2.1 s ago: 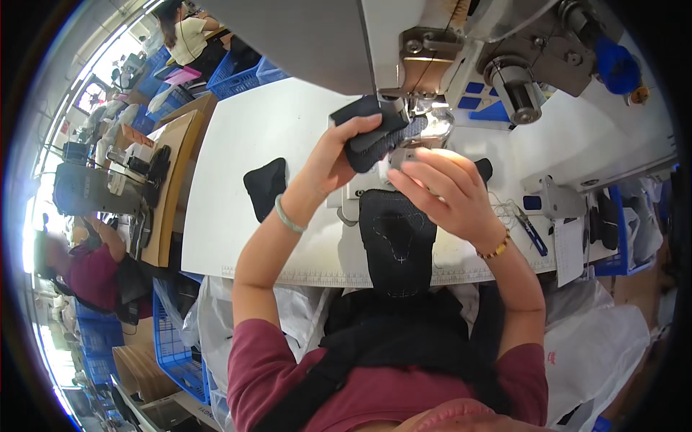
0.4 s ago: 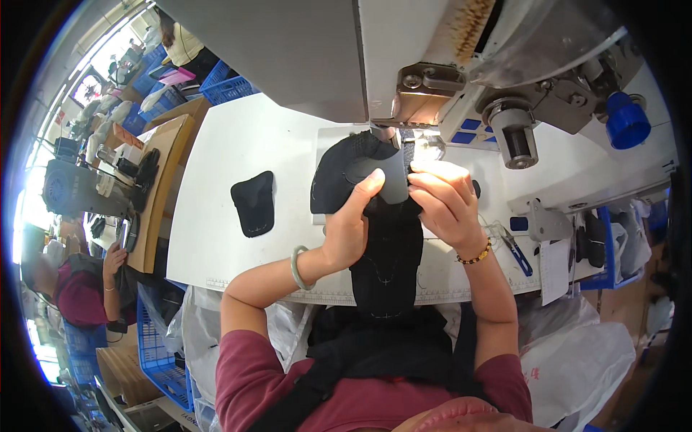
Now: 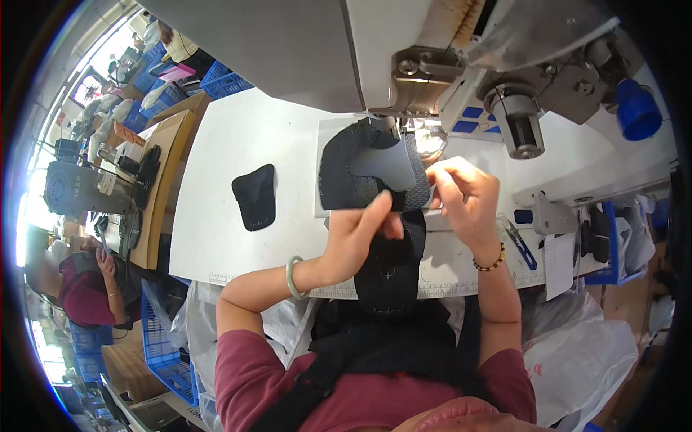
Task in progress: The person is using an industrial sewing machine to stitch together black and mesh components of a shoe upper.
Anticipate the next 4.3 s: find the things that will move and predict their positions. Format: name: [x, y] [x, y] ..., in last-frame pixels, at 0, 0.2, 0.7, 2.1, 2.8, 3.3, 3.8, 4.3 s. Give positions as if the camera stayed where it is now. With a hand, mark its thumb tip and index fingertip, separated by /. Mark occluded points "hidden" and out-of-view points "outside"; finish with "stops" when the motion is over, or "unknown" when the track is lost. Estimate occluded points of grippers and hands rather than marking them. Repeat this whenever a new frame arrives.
black mesh shoe tongue with overlay: [373, 171] [383, 154] [388, 162] [378, 150] [390, 149] [389, 138] [367, 139] [369, 154]
left hand: [377, 211]/[387, 202] [369, 206]/[394, 178] [384, 186]/[402, 169] [386, 178]/[394, 166] [372, 161]/[388, 146] [357, 145]/[367, 126] [367, 113]/[370, 104] [360, 125]/[381, 122]
right hand: [434, 181]/[430, 174] [417, 185]/[407, 199] [419, 185]/[412, 204] [428, 189]/[426, 182] [426, 176]/[416, 164] [411, 173]/[407, 155] [413, 166]/[411, 151] [406, 175]/[399, 159]

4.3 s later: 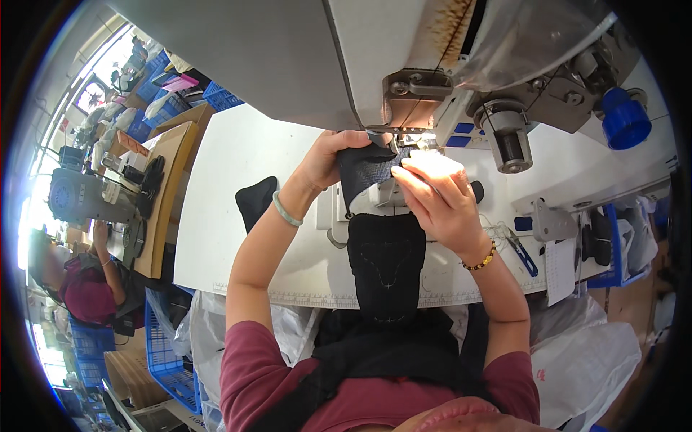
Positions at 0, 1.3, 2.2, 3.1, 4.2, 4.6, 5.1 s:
black mesh shoe tongue with overlay: [368, 167] [379, 178] [398, 189] [389, 177] [391, 166] [284, 171] [260, 218]
black Y-shaped overlay patch: [477, 191] [477, 191] [477, 191] [477, 191] [477, 191] [465, 200] [401, 260]
left hand: [359, 139]/[379, 135] [374, 157]/[382, 145] [398, 181]/[402, 171] [378, 151]/[383, 139] [362, 131]/[372, 127] [277, 160]/[268, 153] [371, 259]/[353, 220]
right hand: [405, 187]/[397, 172] [422, 198]/[403, 187] [439, 204]/[433, 192] [426, 202]/[411, 191] [473, 153]/[472, 138] [463, 204]/[469, 184] [411, 259]/[418, 259]

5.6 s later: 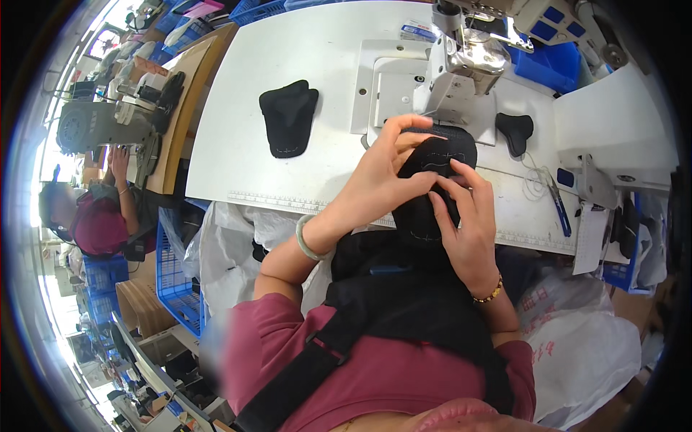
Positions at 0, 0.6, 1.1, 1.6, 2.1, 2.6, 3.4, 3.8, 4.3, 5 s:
black mesh shoe tongue: [432, 181] [446, 129] [444, 120] [444, 115] [446, 119] [435, 75] [452, 73] [451, 69] [454, 70] [456, 59]
black Y-shaped overlay patch: [432, 168] [445, 117] [442, 109] [435, 99] [433, 92] [426, 57] [429, 51] [428, 48] [430, 48] [412, 39]
left hand: [436, 182]/[438, 141] [447, 124]/[453, 116] [445, 122]/[451, 116] [440, 101]/[446, 96] [438, 92]/[442, 83] [415, 49]/[424, 44] [434, 37]/[444, 35] [441, 48]/[446, 51] stops
right hand: [436, 197]/[444, 178] [459, 141]/[468, 144] [456, 133]/[464, 141] [483, 122]/[486, 119] [473, 133]/[455, 133] [452, 109]/[441, 75] [457, 101]/[458, 70] [457, 104]/[460, 68] [460, 106]/[462, 67] [502, 104]/[485, 74]

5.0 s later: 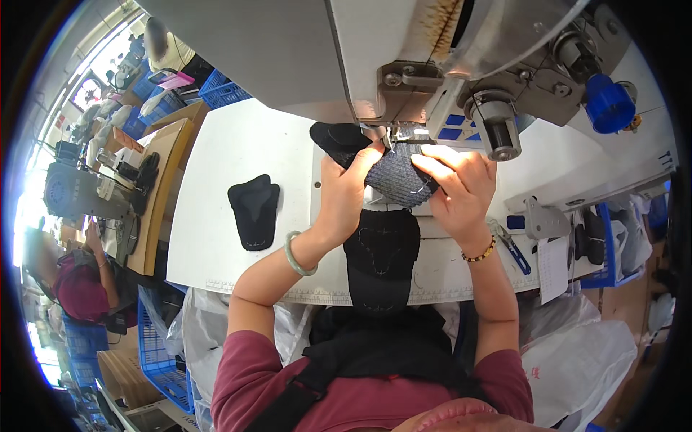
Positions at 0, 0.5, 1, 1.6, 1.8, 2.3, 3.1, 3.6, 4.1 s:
black Y-shaped overlay patch: [353, 138] [356, 145] [362, 151] [361, 158] [358, 160] [367, 172] [371, 167] [385, 170] [380, 160]
left hand: [375, 149]/[383, 142] [325, 119]/[357, 132] [364, 138]/[374, 129] [362, 141]/[369, 135] [360, 146]/[366, 140] [371, 155]/[371, 157] [333, 208]/[340, 197] [379, 187]/[397, 170] [377, 185]/[393, 178]
right hand: [437, 183]/[418, 160] [448, 164]/[427, 145] [416, 182]/[408, 172] [437, 162]/[426, 151] [435, 163]/[430, 153] [408, 176]/[403, 199] [413, 169]/[416, 195] [418, 172]/[414, 193] [429, 194]/[425, 185]

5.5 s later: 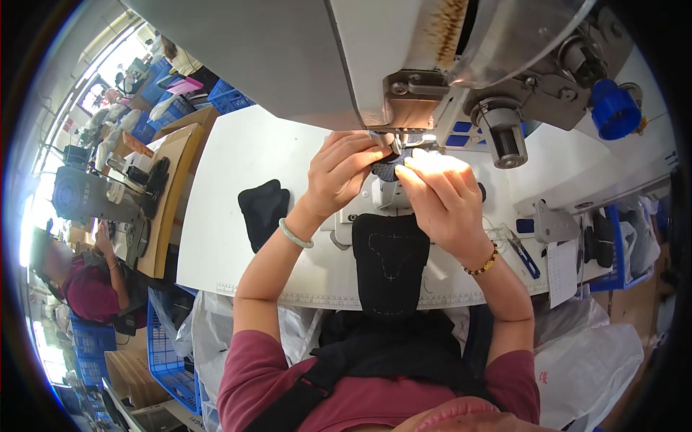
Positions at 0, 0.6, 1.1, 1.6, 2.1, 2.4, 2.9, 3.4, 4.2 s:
black mesh shoe tongue: [387, 164] [394, 161] [398, 162] [401, 162] [379, 178] [395, 182] [392, 178] [391, 173] [392, 165]
black Y-shaped overlay patch: [384, 158] [389, 157] [393, 163] [394, 161] [370, 183] [388, 185] [399, 180] [395, 167] [394, 158]
left hand: [375, 160]/[381, 149] [368, 160]/[382, 151] [369, 173]/[387, 161] [375, 183]/[388, 167] [362, 181]/[390, 160] [366, 198]/[397, 168] [390, 203]/[396, 174] [389, 203]/[401, 180] [374, 173]/[391, 158]
right hand: [409, 186]/[406, 174] [403, 189]/[402, 175] [416, 182]/[414, 169] [423, 172]/[423, 153] [439, 167]/[446, 155] [431, 192]/[429, 185] [424, 205]/[425, 197] [430, 205]/[427, 195] [422, 186]/[415, 175]

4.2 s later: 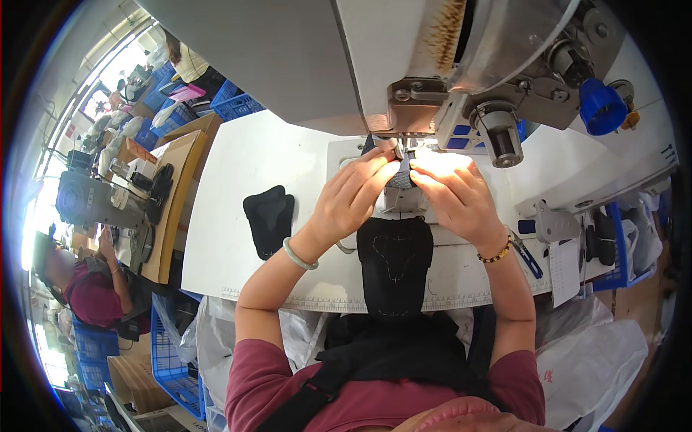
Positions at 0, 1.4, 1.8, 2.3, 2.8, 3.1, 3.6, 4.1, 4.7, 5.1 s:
black mesh shoe tongue: [394, 170] [371, 176] [377, 185] [381, 188] [397, 194] [405, 198] [407, 190] [390, 183] [391, 180] [393, 171]
black Y-shaped overlay patch: [396, 162] [375, 157] [369, 173] [375, 177] [377, 179] [381, 179] [382, 172] [380, 158] [380, 153] [372, 144]
left hand: [376, 178]/[392, 162] [367, 154]/[387, 141] [369, 162]/[381, 146] [375, 173]/[379, 159] [390, 187]/[392, 168] [403, 192]/[404, 181] [406, 182]/[405, 173] [384, 157]/[389, 150] [373, 145]/[381, 145] [360, 145]/[365, 139]
right hand: [423, 189]/[416, 178] [407, 195]/[399, 181] [405, 202]/[393, 186] [417, 212]/[408, 198] [432, 210]/[427, 199] [436, 206]/[439, 192] [435, 193]/[442, 179] [427, 203]/[420, 196] [435, 188]/[432, 176] [500, 163]/[502, 152]

